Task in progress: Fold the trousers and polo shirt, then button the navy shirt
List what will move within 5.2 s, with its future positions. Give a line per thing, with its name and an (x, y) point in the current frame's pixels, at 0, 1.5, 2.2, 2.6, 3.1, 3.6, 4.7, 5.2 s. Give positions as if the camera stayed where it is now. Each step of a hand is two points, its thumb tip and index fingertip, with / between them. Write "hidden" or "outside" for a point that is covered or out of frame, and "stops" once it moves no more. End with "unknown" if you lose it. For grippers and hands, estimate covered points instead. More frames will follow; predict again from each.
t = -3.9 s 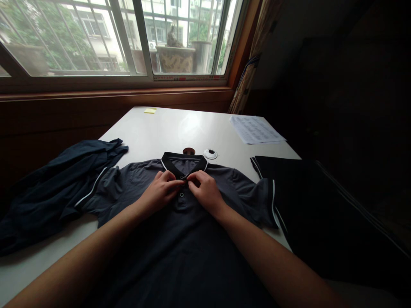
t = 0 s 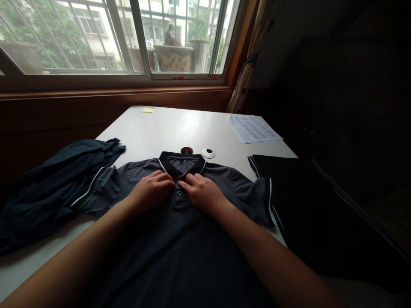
left hand: (168, 187)/(175, 188) (169, 188)/(181, 183) (168, 187)/(180, 182) (168, 187)/(180, 183) (171, 189)/(181, 187) (170, 188)/(180, 187) (170, 190)/(180, 190) (170, 192)/(181, 193)

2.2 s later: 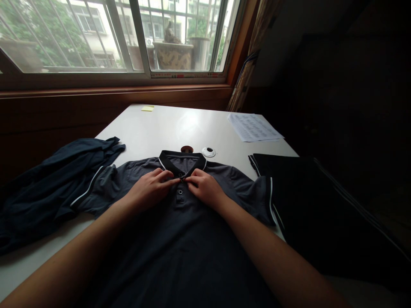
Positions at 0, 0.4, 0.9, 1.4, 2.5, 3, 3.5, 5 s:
left hand: (168, 186)/(181, 181) (168, 186)/(180, 182) (171, 188)/(181, 186) (170, 187)/(180, 186) (170, 189)/(181, 189) (170, 191)/(182, 192) (169, 188)/(183, 187) (168, 186)/(179, 186)

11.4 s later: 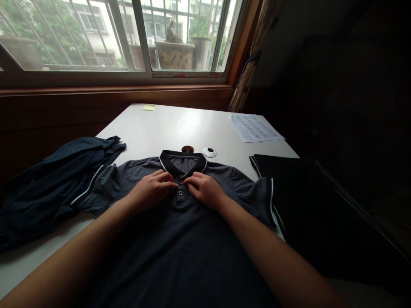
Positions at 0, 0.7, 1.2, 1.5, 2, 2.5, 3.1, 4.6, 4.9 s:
left hand: (170, 188)/(179, 188) (168, 186)/(176, 182) (173, 186)/(181, 176) (175, 180)/(181, 171) (181, 173)/(185, 172) (182, 174)/(184, 175) (182, 172)/(182, 174) stops
right hand: (189, 185)/(183, 184) (192, 182)/(186, 180) (192, 182)/(188, 181) (193, 182)/(187, 181) (193, 181)/(188, 179) (190, 176)/(186, 175) (190, 176)/(191, 166) (189, 175)/(189, 169) (190, 176)/(187, 169)

